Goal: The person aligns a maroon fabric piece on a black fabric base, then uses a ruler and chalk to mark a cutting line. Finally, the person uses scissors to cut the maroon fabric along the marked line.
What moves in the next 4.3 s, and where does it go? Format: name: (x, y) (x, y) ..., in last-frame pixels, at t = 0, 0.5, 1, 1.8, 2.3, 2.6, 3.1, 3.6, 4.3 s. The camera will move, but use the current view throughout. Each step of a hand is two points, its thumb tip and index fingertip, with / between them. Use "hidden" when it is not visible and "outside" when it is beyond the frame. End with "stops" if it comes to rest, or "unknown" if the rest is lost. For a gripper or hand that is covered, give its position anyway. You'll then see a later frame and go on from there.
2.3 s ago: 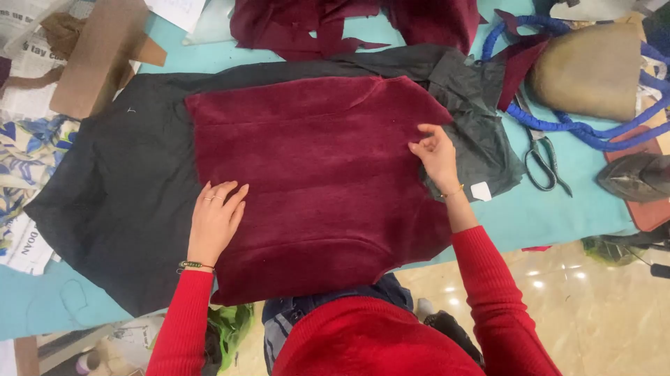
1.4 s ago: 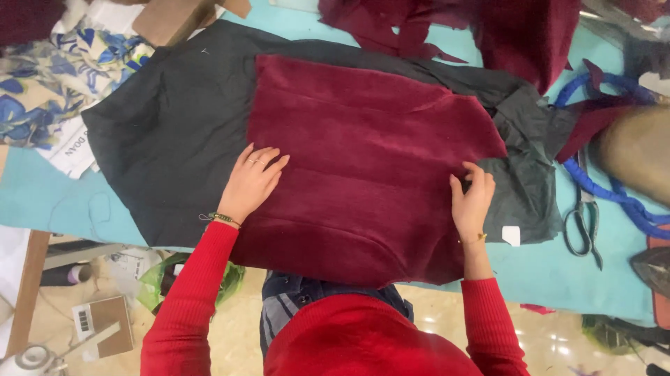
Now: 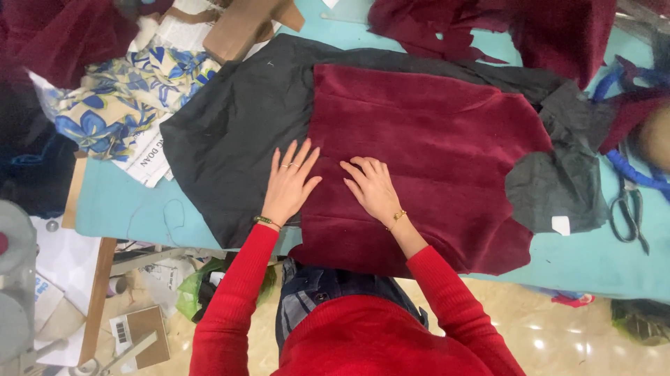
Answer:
left hand: (321, 177)/(320, 149) (316, 153)/(309, 147) (318, 130)/(309, 129) (319, 145)/(320, 142) (321, 139)/(321, 137) (320, 138)/(325, 133) (316, 142)/(315, 146) (297, 152)/(303, 144) (348, 187)/(333, 156)
right hand: (346, 181)/(341, 165) (347, 178)/(345, 164) (348, 178)/(346, 161) (347, 163)/(346, 158) (355, 151)/(353, 145) (356, 152)/(354, 144) (353, 164)/(349, 159) (345, 178)/(343, 162) (348, 176)/(345, 162)

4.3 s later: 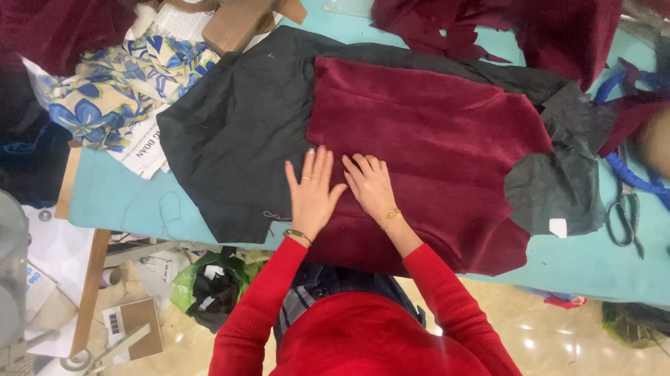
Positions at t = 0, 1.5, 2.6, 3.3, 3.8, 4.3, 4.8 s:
left hand: (346, 184)/(331, 152) (376, 174)/(344, 149) (376, 172)/(345, 147) (344, 179)/(340, 155) (354, 178)/(349, 156) stops
right hand: (346, 173)/(343, 158) (492, 216)/(493, 205) (455, 218)/(455, 208) (459, 240)/(458, 231) (435, 248)/(434, 240) (433, 250)/(429, 241) (414, 250)/(409, 241)

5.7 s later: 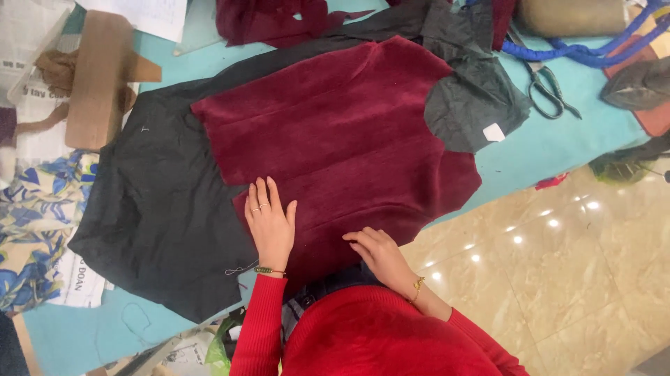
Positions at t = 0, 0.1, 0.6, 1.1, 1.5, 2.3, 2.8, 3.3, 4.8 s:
left hand: (295, 200)/(271, 179) (296, 202)/(272, 180) (295, 205)/(271, 183) (294, 204)/(269, 183) (292, 204)/(275, 185) (292, 205)/(270, 187) (292, 206)/(268, 188) (293, 207)/(269, 191) (232, 172)/(221, 171)
right hand: (354, 244)/(343, 238) (348, 247)/(339, 241) (337, 252)/(327, 244) (328, 255)/(318, 246) (303, 200)/(292, 189) (298, 193)/(287, 182) stops

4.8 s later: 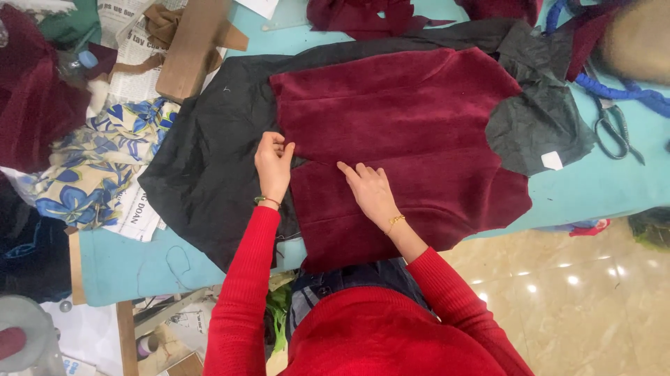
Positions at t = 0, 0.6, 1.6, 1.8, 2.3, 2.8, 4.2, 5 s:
left hand: (291, 145)/(282, 142) (330, 171)/(332, 162) (331, 174)/(333, 162) (330, 173)/(333, 162) (330, 173)/(333, 162) (328, 173)/(333, 162) (326, 172)/(330, 161) (329, 189)/(324, 162)
right hand: (348, 176)/(340, 164) (349, 177)/(341, 165) (352, 178)/(345, 165) (353, 178)/(345, 165) (353, 178)/(346, 166) (410, 170)/(410, 156) (563, 198)/(569, 188) (556, 194)/(563, 185)

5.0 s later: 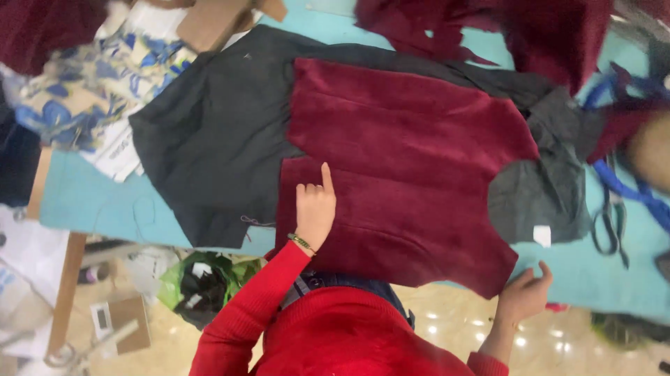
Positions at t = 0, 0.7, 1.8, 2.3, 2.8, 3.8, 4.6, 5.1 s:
left hand: (319, 193)/(324, 165) (351, 190)/(335, 169) (358, 196)/(337, 169) (361, 196)/(338, 169) (359, 197)/(339, 168) (325, 163)/(327, 158) (312, 158)/(313, 156) (289, 153)/(302, 148)
right hand: (535, 272)/(545, 265) (544, 258)/(551, 248) (545, 258)/(548, 249) (544, 258)/(547, 249) (543, 257)/(546, 248) (463, 245)/(462, 234) (331, 172)/(328, 165) (327, 187)/(332, 169)

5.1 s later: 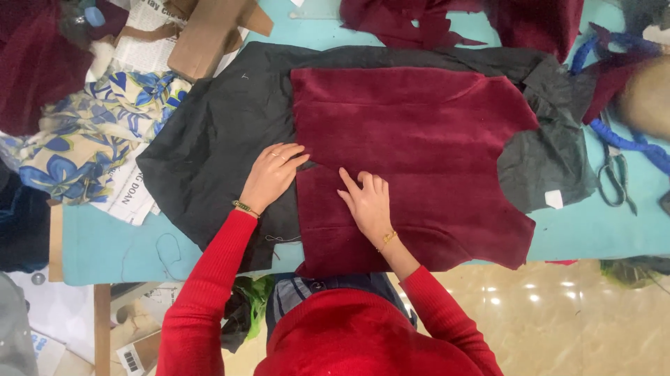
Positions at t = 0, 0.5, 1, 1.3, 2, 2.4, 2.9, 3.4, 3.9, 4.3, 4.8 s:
maroon velvet bodice piece: (400, 170) (402, 168) (402, 168) (402, 168) (402, 168) (402, 168) (402, 168) (404, 171) (406, 172) (414, 172) (417, 170)
left hand: (297, 164)/(309, 157) (289, 160)/(300, 155) (288, 161)/(299, 156) (288, 161)/(298, 156) (288, 159)/(295, 157) (288, 160)/(295, 157) (288, 160)/(295, 157) (304, 144)/(297, 122) (309, 118)/(317, 114) (324, 137)/(325, 115) (353, 221)/(343, 210)
right hand: (340, 190)/(342, 172) (333, 196)/(341, 172) (334, 194)/(340, 172) (335, 194)/(340, 171) (335, 193)/(340, 170) (335, 194)/(340, 170) (334, 194)/(340, 171) (347, 188)/(353, 165) (358, 171)/(362, 156) (391, 128)/(388, 127) (369, 149)/(370, 136)

